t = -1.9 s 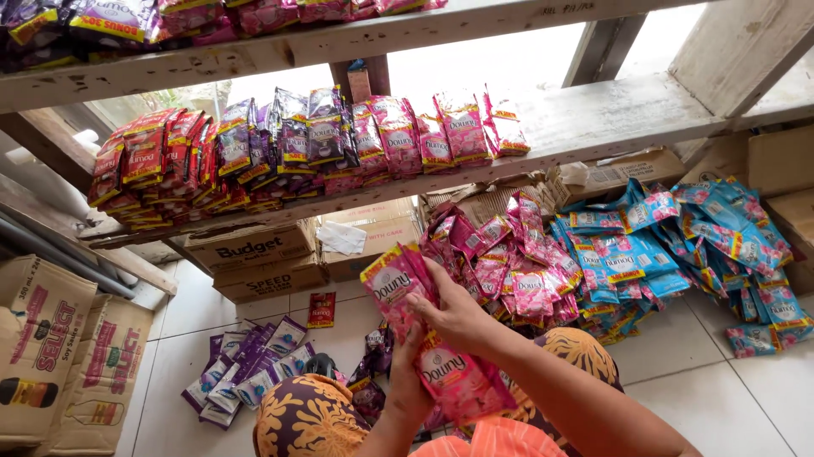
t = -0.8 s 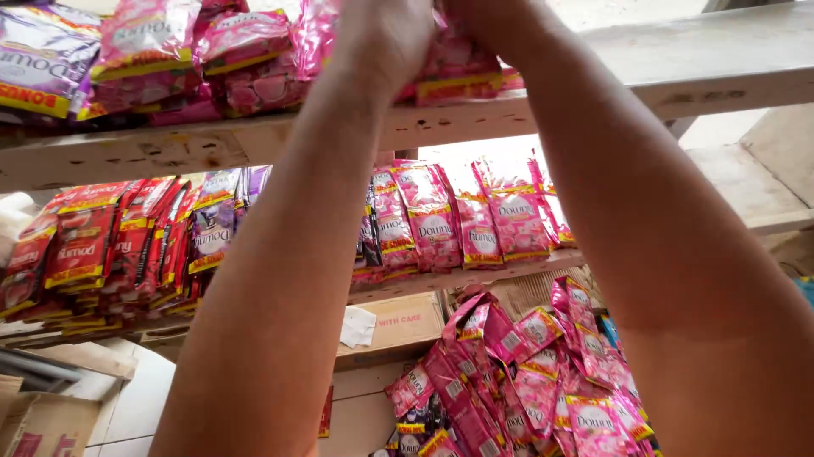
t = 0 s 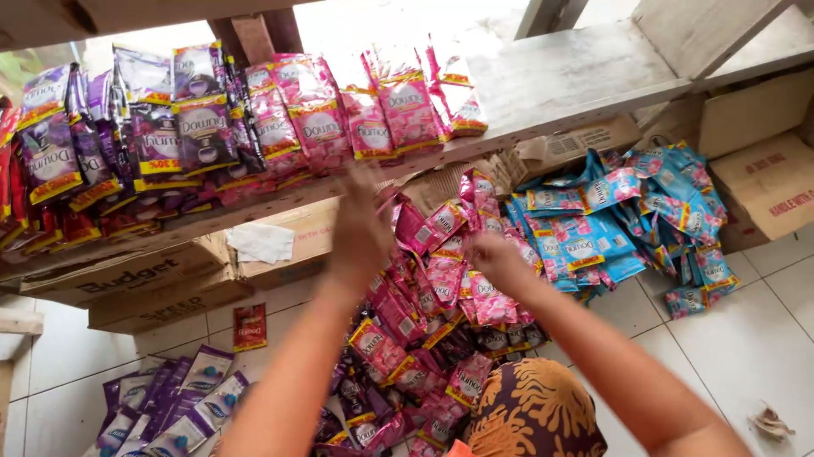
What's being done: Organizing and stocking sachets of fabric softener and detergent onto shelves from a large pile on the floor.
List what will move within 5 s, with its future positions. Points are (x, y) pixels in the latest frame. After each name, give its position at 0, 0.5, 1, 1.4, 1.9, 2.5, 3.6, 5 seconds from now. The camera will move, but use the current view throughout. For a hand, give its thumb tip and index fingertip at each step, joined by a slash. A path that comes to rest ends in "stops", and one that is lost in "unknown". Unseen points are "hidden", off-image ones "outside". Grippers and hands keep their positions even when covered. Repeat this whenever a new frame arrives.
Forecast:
pink Downy sachet strip: (443, 282) (443, 282) (420, 310) (436, 327) (431, 318) (382, 402) (286, 354) outside
left hand: (392, 199)/(371, 165) (433, 329)/(441, 312) (463, 379)/(471, 358) (414, 359)/(403, 343) (396, 339)/(411, 320) outside/(366, 393) outside unknown
right hand: (469, 257)/(464, 252) (477, 323)/(475, 320) (425, 342)/(434, 316) (439, 312)/(436, 311) (451, 303)/(435, 288) outside outside unknown

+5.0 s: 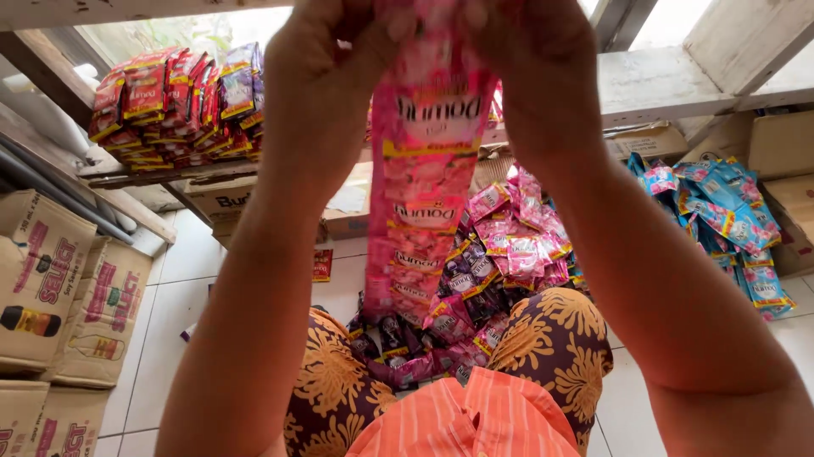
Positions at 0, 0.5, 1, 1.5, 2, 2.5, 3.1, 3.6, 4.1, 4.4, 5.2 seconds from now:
pink Downy sachet strip: (424, 178) (424, 184) (411, 239) (418, 254) (424, 274) (431, 273) (462, 288) (422, 312) (441, 323) (471, 305) (560, 118)
left hand: (408, 5)/(394, 11) (423, 247)/(423, 227) (383, 221)/(385, 224) (409, 213)/(411, 196) (406, 225)/(409, 204) (401, 215)/(405, 195) (417, 356)/(414, 300) (383, 301)/(436, 303) (396, 278)/(434, 270) (444, 274)/(473, 276) (482, 206)/(474, 191)
right hand: (467, 15)/(462, 10) (439, 20)/(434, 36) (474, 152)/(471, 117) (451, 303)/(455, 251) (453, 324)/(448, 270) (450, 366)/(427, 337) (484, 227)/(473, 207) (415, 341)/(401, 324) (490, 366)/(448, 358) (477, 295)/(471, 266) (574, 138)/(569, 131)

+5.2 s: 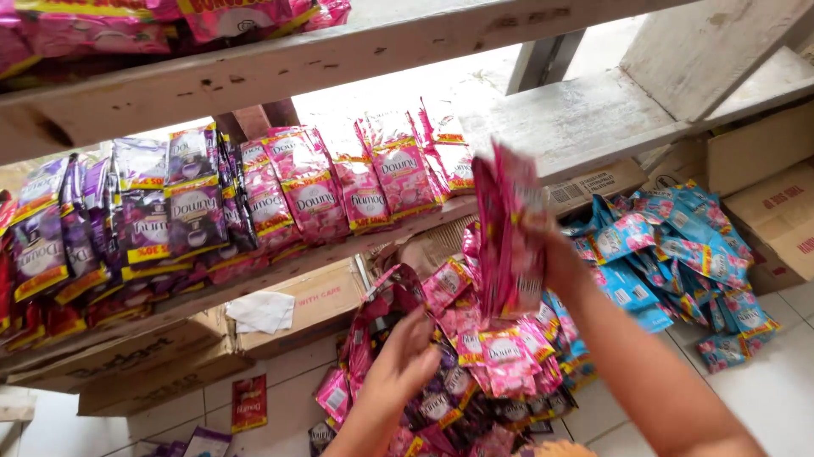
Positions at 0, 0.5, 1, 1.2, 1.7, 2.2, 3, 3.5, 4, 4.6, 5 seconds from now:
pink Downy sachet strip: (511, 235) (455, 141) (446, 152) stops
pink sachet strip with barcode backing: (379, 305) (379, 305) (379, 305) (379, 305) (378, 324) (368, 323) outside outside outside outside outside
left hand: (433, 353)/(419, 311) (335, 421)/(344, 401) (351, 411)/(345, 383) (331, 397)/(329, 381) (360, 403)/(350, 388) (359, 411)/(344, 405) (314, 393)/(328, 408) outside outside outside outside
right hand: (527, 225)/(519, 214) (442, 138)/(460, 102) (462, 119)/(477, 109) (463, 221)/(470, 221) (423, 322)/(425, 278) (428, 317)/(434, 276) outside outside outside outside outside

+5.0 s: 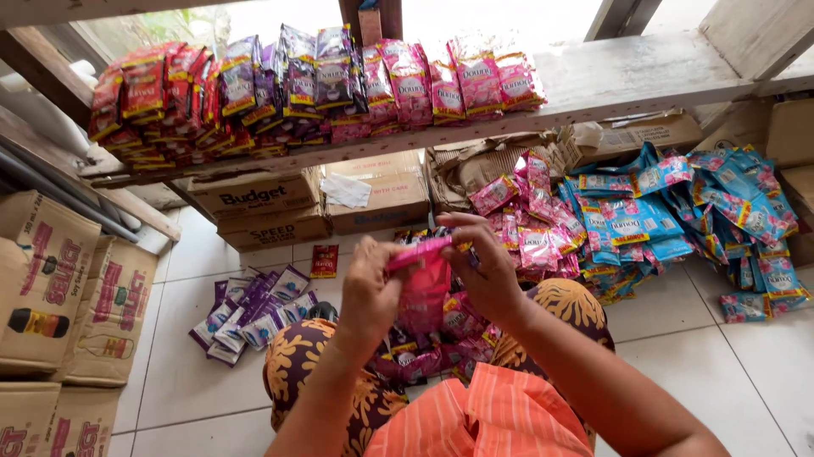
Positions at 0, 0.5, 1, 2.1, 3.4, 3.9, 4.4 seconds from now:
pink sachet strip with barcode backing: (424, 282) (431, 282) (431, 302) (469, 277) (551, 64) (555, 78) (555, 78)
long pink Downy sachet strip: (535, 188) (535, 188) (535, 188) (535, 188) (535, 188) (535, 188) (520, 234)
left hand: (400, 272)/(404, 253) (423, 321)/(474, 350) (411, 279)/(440, 247) (445, 255)/(462, 254) unknown
right hand: (445, 249)/(452, 239) (455, 244)/(469, 231) (518, 328)/(524, 317) (477, 276)/(476, 246) (553, 69)/(572, 39) (521, 211)/(530, 176) (539, 211)/(529, 195)

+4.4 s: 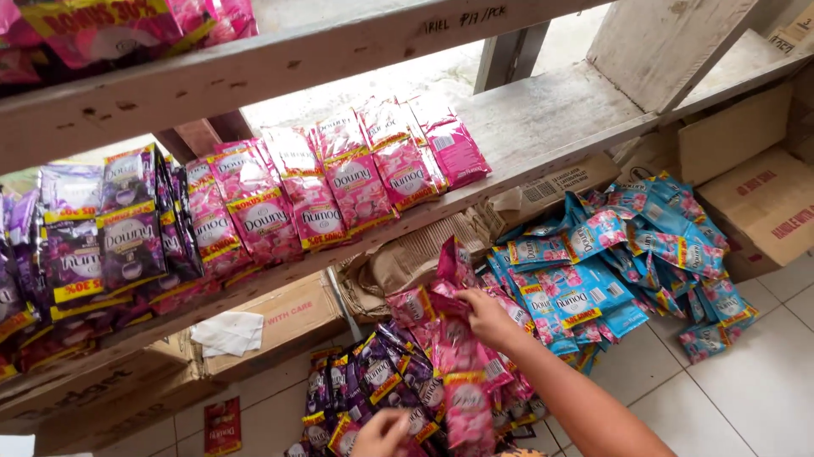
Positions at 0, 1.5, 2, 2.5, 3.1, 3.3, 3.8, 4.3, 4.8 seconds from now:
long pink Downy sachet strip: (458, 336) outside outside outside outside outside outside outside outside
left hand: (405, 421)/(406, 413) outside outside unknown
right hand: (472, 313)/(456, 294) outside unknown

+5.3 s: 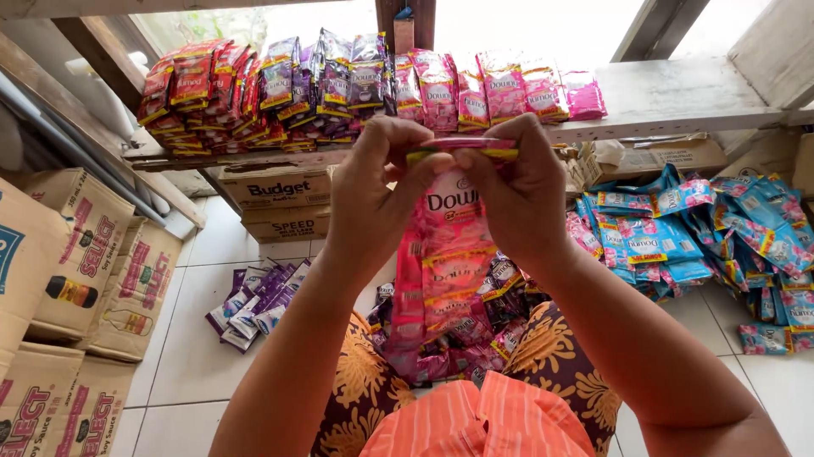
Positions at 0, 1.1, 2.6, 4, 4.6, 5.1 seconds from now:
long pink Downy sachet strip: (448, 248) (446, 184) (487, 358) (453, 312) (427, 296) (442, 283)
left hand: (444, 160)/(414, 136) (438, 305)/(437, 281) (502, 386)/(526, 384) (435, 265)/(452, 269) (400, 219)/(409, 232) (379, 237)/(386, 250)
right hand: (464, 157)/(484, 154) (461, 65)/(458, 43) (481, 294)/(458, 322) (504, 242)/(459, 244) (470, 312)/(433, 312) (463, 311)/(436, 311)

